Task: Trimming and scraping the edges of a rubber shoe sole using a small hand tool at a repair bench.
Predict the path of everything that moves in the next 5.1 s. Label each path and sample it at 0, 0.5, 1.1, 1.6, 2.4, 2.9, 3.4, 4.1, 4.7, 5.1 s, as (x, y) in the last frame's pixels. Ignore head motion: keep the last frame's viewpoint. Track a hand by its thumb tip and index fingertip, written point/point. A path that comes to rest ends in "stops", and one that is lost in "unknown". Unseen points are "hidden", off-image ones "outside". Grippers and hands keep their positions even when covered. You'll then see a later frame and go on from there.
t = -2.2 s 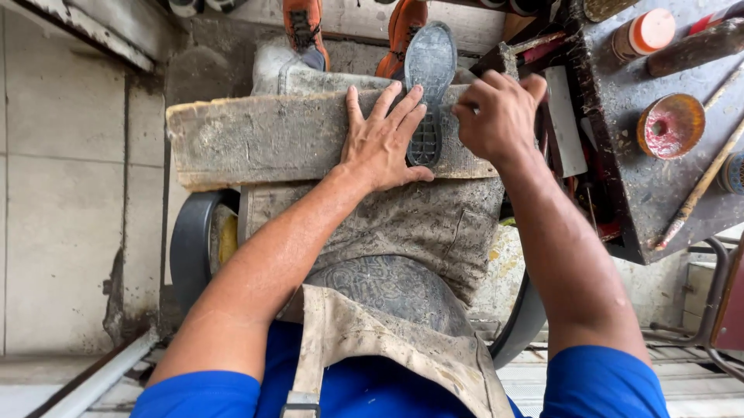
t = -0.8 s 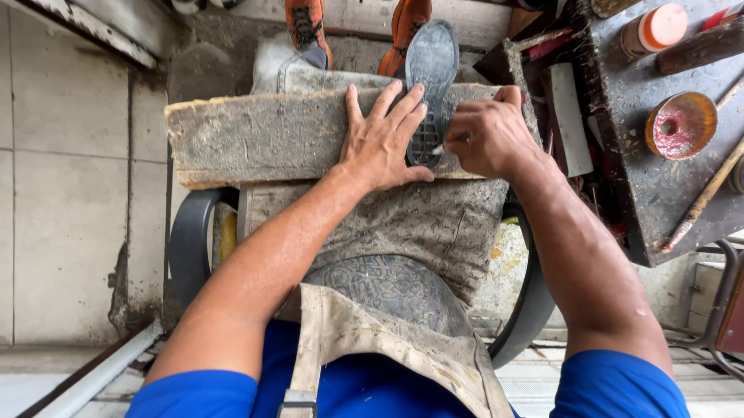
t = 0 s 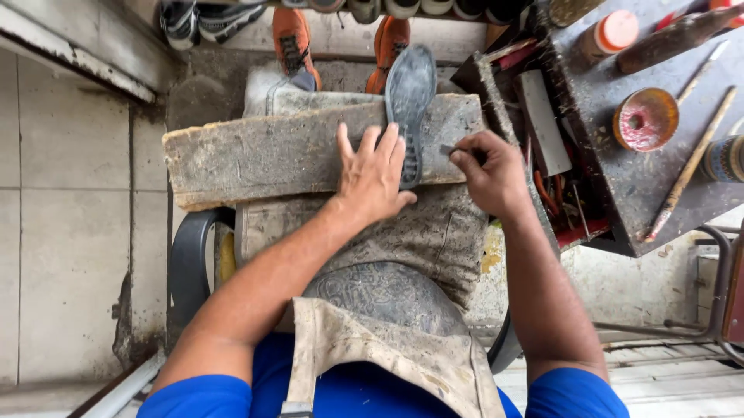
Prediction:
dark gray rubber shoe sole: (408, 114) (413, 117) (355, 125) (354, 128) (345, 133) (344, 136) (354, 115) stops
small metal scraping blade: (449, 151) (464, 151) (486, 138) (478, 141) (475, 143) (458, 152) (421, 131) (422, 151) (424, 151) (425, 156)
left hand: (415, 197)/(400, 143) (367, 102)/(383, 107) (406, 181)/(393, 141) (405, 108)/(381, 123) (421, 120)/(404, 141) (407, 166)/(409, 136) (409, 163)/(407, 97) (410, 167)/(401, 103) stops
right hand: (453, 156)/(454, 146) (469, 164)/(470, 153) (487, 150)/(493, 143) (477, 151)/(487, 144) (476, 153)/(485, 145) (470, 158)/(464, 150) (429, 131)/(434, 122) (427, 145)/(433, 146) (429, 147)/(443, 150) (433, 155)/(445, 153)

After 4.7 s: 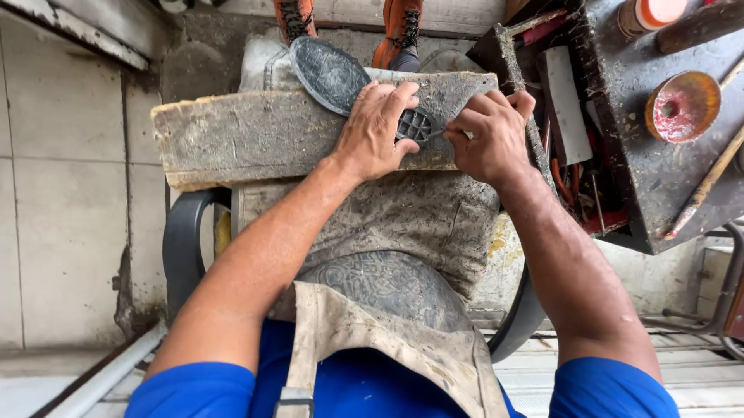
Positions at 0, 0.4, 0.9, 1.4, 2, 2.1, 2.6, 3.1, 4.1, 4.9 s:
dark gray rubber shoe sole: (358, 93) (359, 93) (357, 94) (358, 93) (368, 81) (370, 82) (370, 82) (370, 84) (351, 111) (352, 131)
small metal scraping blade: (436, 135) (437, 140) (441, 117) (434, 137) (423, 124) (428, 132) (428, 112) (426, 116) (454, 113) (449, 120)
left hand: (418, 148)/(416, 85) (417, 148)/(416, 86) (418, 149)/(415, 89) (415, 144)/(418, 88) (405, 153)/(409, 71) (406, 152)/(409, 73) (405, 154)/(411, 74) (405, 155)/(410, 74) (427, 147)/(421, 107) (430, 148)/(413, 113)
right hand: (441, 131)/(457, 134) (445, 139)/(458, 137) (447, 113)/(456, 117) (439, 132)/(453, 136) (442, 111)/(442, 123) (441, 123)/(441, 129) (436, 101)/(438, 107) (431, 110)/(438, 111) (460, 111)/(473, 111) (456, 114)/(467, 123)

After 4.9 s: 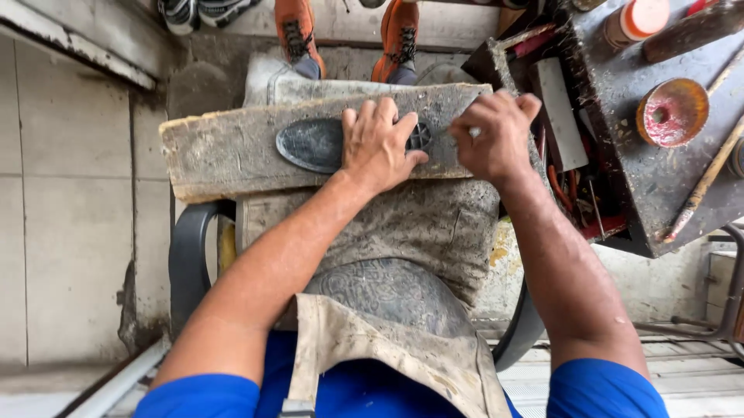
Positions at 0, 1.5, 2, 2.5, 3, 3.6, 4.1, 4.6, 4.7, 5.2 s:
dark gray rubber shoe sole: (351, 142) (356, 157) (356, 157) (356, 157) (365, 165) (368, 166) (401, 179) stops
small metal scraping blade: (445, 130) (426, 117) (430, 129) (435, 146) (435, 125) (439, 137) (449, 115) (445, 132) (443, 128) (436, 156)
left hand: (427, 158)/(410, 124) (430, 163)/(401, 129) (428, 164)/(401, 130) (425, 158)/(403, 132) (426, 175)/(406, 123) (422, 174)/(404, 120) (434, 162)/(405, 112) (427, 179)/(428, 109) stops
right hand: (452, 125)/(463, 132) (436, 110)/(437, 111) (449, 117)/(446, 129) (444, 146)/(453, 145) (443, 126)/(453, 126) (449, 130)/(457, 139) (461, 121)/(464, 118) (462, 122)/(461, 132) (463, 123)/(463, 132) (447, 154)/(447, 158)

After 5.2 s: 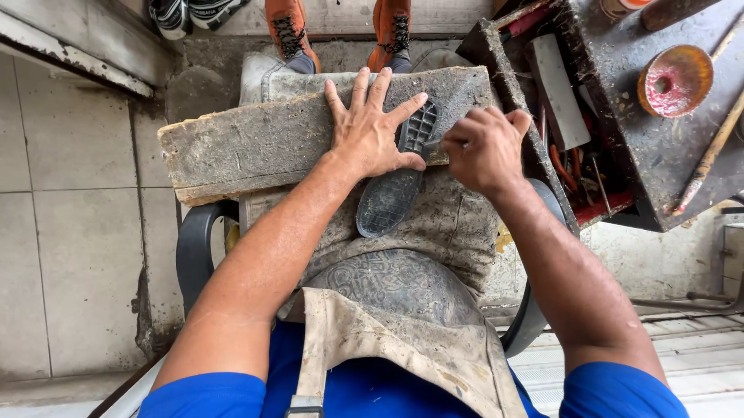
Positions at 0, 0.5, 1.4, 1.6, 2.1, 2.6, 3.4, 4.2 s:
small metal scraping blade: (435, 143) (442, 111) (436, 138) (438, 134) (442, 131) (437, 136) (445, 126) (450, 156)
left hand: (426, 167)/(423, 95) (426, 168)/(422, 95) (426, 168)/(422, 94) (425, 169)/(422, 96) (426, 168)/(424, 94) (425, 170)/(421, 95) (427, 169)/(423, 95) (439, 131)/(426, 152)
right hand: (446, 140)/(446, 144) (458, 110)/(460, 115) (447, 131)/(448, 138) (451, 128)/(452, 132) (456, 122)/(457, 126) (452, 130)/(454, 135) (458, 117)/(458, 122) (460, 167)/(460, 157)

